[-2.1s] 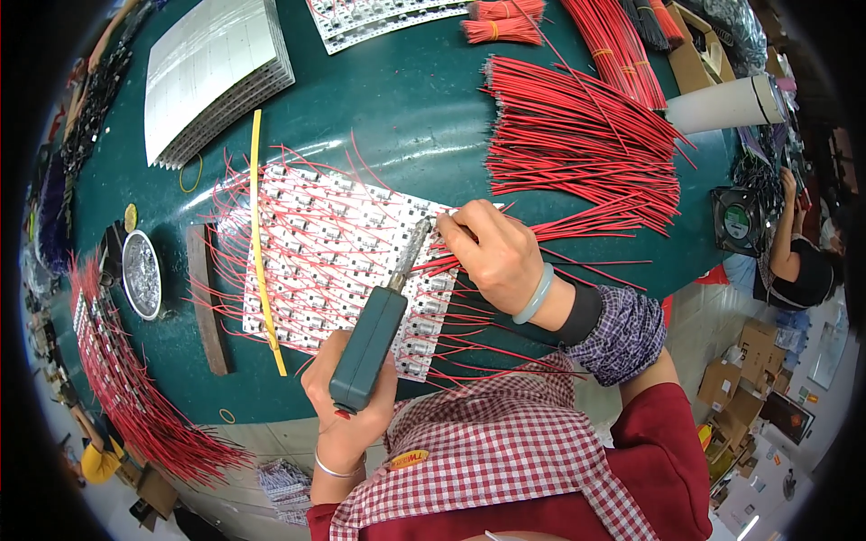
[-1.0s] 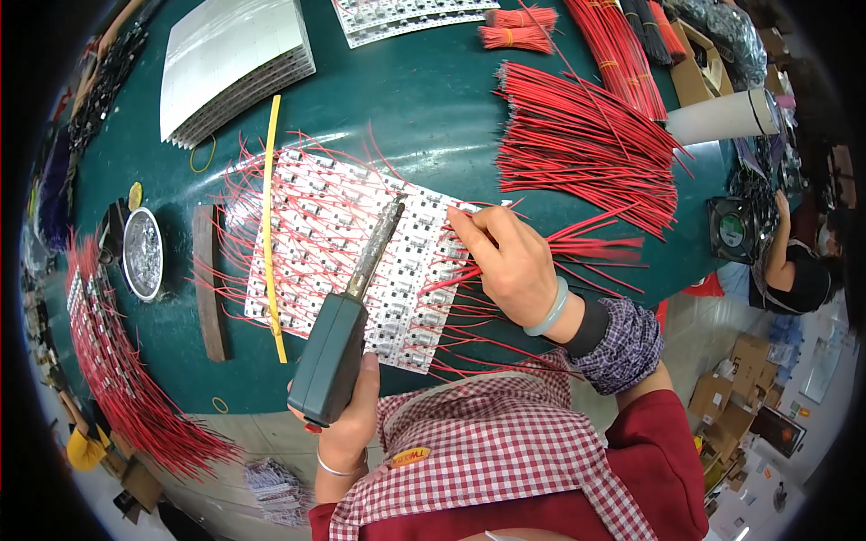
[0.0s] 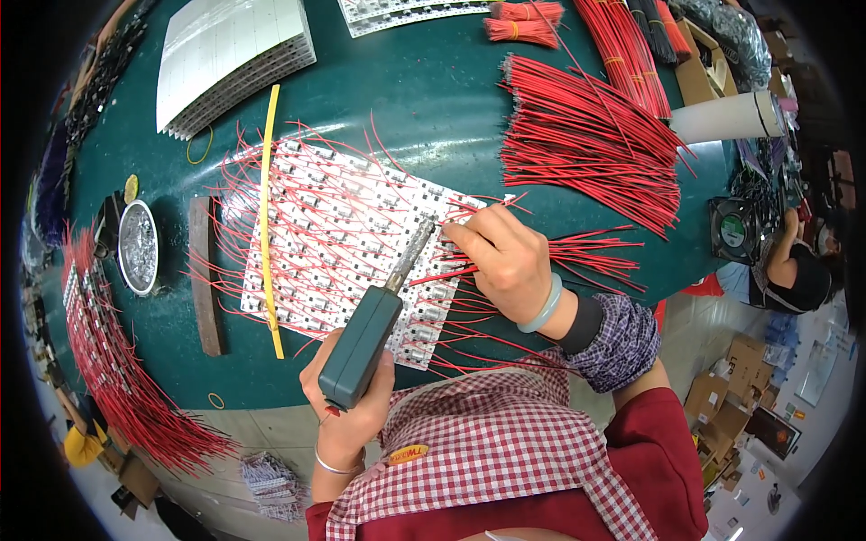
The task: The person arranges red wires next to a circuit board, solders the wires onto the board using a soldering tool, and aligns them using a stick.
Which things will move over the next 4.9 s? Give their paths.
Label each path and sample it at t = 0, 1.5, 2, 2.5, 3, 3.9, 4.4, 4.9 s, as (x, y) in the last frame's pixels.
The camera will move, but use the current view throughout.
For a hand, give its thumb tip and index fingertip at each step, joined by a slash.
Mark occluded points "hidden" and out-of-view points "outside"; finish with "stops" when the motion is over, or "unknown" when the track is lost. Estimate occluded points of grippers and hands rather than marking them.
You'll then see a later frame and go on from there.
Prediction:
right hand: (480, 247)/(452, 226) (463, 246)/(455, 227) (463, 245)/(455, 230) (462, 248)/(453, 230) (463, 246)/(452, 229) (465, 240)/(454, 226) (469, 239)/(454, 224) (482, 248)/(450, 224)

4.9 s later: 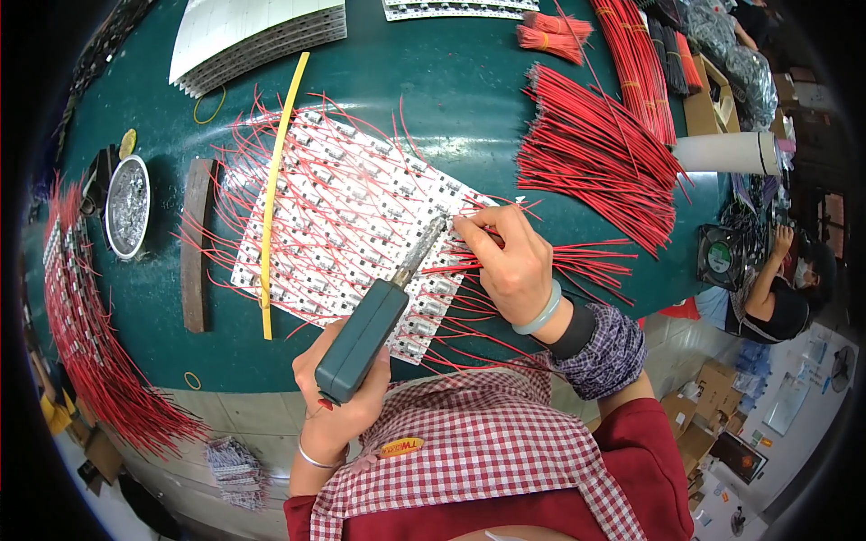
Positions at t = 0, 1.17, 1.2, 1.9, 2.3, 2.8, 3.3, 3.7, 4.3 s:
green-handled soldering iron: (379, 308) (367, 315) (364, 314) (305, 332) (315, 325) (350, 325) (375, 325) (379, 326) (371, 327)
small bunch of red wires: (563, 257) (563, 258) (565, 259) (592, 112) (571, 279) (560, 278) stops
left hand: (377, 350)/(372, 327) (371, 354)/(363, 330) (372, 354)/(363, 329) (334, 372)/(309, 341) (342, 368)/(315, 335) (369, 365)/(355, 354) (381, 362)/(374, 348) (379, 361)/(372, 357) (374, 365)/(369, 352)
right hand: (486, 246)/(460, 219) (479, 239)/(466, 219) (481, 237)/(468, 216) (506, 141)/(511, 128) (482, 243)/(472, 223) (486, 262)/(458, 236) (474, 260)/(455, 238) (469, 259)/(454, 239) (461, 263)/(456, 241)

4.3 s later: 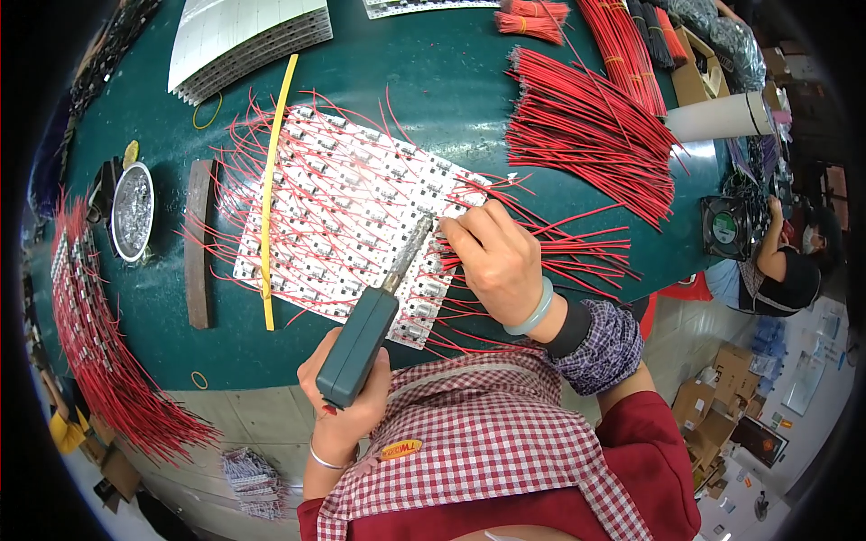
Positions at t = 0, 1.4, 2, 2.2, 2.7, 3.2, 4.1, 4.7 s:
green-handled soldering iron: (372, 315) (373, 325) (352, 325) (351, 327) (358, 331) (370, 333) (367, 341) (373, 342)
left hand: (377, 353)/(371, 340) (379, 359)/(372, 351) (370, 361)/(354, 345) (369, 362)/(354, 348) (371, 366)/(358, 348) (377, 371)/(368, 355) (375, 378)/(365, 360) (377, 377)/(370, 367)
right hand: (459, 245)/(452, 222) (456, 250)/(447, 223) (469, 257)/(444, 219) (466, 256)/(439, 222) (469, 265)/(440, 235) (464, 267)/(438, 239) (463, 267)/(436, 241) (447, 270)/(439, 244)

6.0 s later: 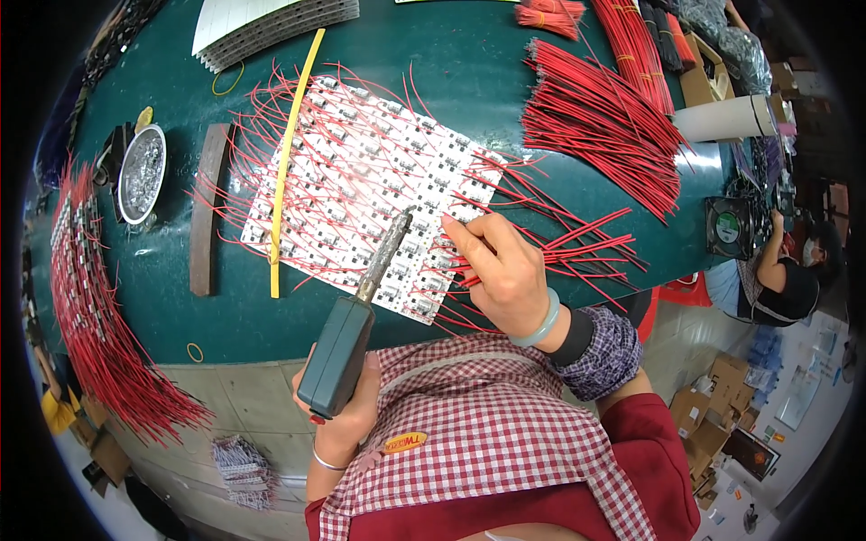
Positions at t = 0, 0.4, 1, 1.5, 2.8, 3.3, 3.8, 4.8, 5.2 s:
green-handled soldering iron: (350, 321) (353, 324) (353, 325) (354, 325) (357, 325) (370, 326) (373, 327) (373, 332) (367, 333)
left hand: (370, 358)/(354, 342) (367, 359)/(356, 343) (367, 360)/(356, 344) (369, 361)/(358, 344) (370, 360)/(359, 343) (374, 366)/(369, 349) (373, 365)/(367, 352) stops
right hand: (471, 256)/(449, 218) (470, 256)/(448, 223) (473, 253)/(447, 225) (470, 256)/(446, 226) (465, 262)/(444, 234) (465, 263)/(445, 237) (465, 262)/(446, 235) (461, 264)/(442, 240) (454, 266)/(444, 242)

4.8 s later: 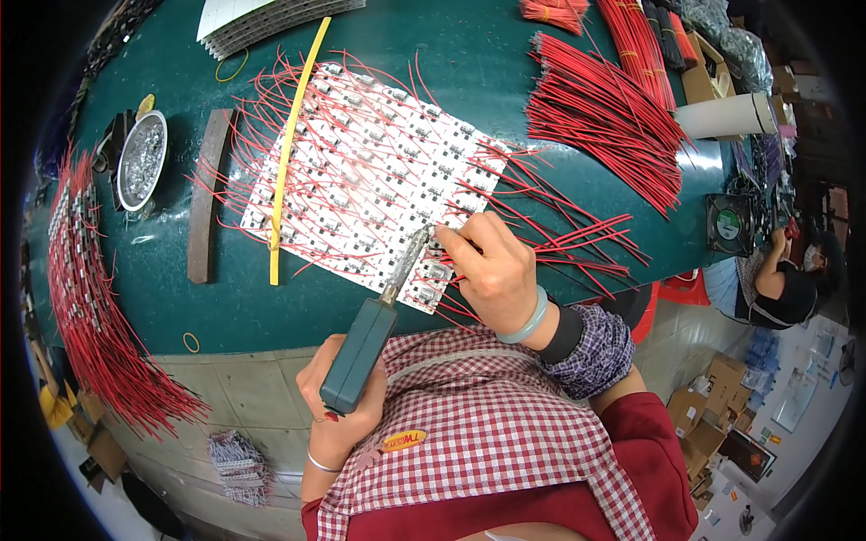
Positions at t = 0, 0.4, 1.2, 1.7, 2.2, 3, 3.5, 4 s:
green-handled soldering iron: (374, 322) (367, 323) (342, 328) (343, 331) (348, 333) (362, 336) stops
left hand: (372, 359)/(365, 347) (368, 361)/(363, 347) (359, 371)/(342, 336) (360, 364)/(348, 348) (360, 370)/(350, 350) (363, 374)/(358, 355) stops
right hand: (463, 253)/(445, 229) (456, 255)/(447, 231) (470, 252)/(434, 210) (465, 260)/(441, 235) (458, 267)/(442, 242) (448, 273)/(437, 249) stops

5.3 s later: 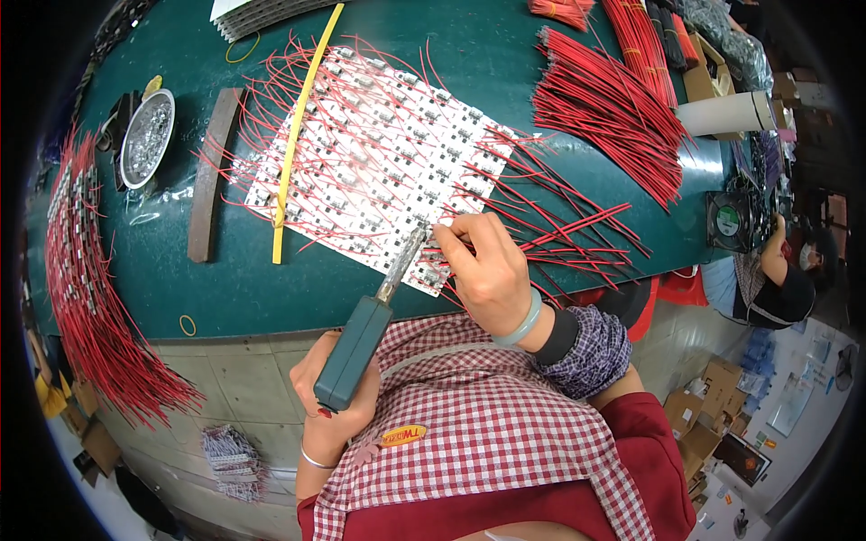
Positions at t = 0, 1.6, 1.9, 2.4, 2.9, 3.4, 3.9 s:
green-handled soldering iron: (369, 321) (332, 307) (325, 304) (328, 319) (350, 333) (360, 332) (362, 334)
small bunch of red wires: (545, 242) (548, 251) (542, 252) (541, 253) (535, 254) stops
left hand: (364, 360)/(359, 347) (348, 346)/(328, 327) (344, 346)/(324, 324) (356, 363)/(334, 340) (363, 371)/(352, 360) stops
right hand: (453, 255)/(443, 228) (449, 256)/(433, 241) (441, 257)/(430, 246) (442, 266)/(429, 251) stops

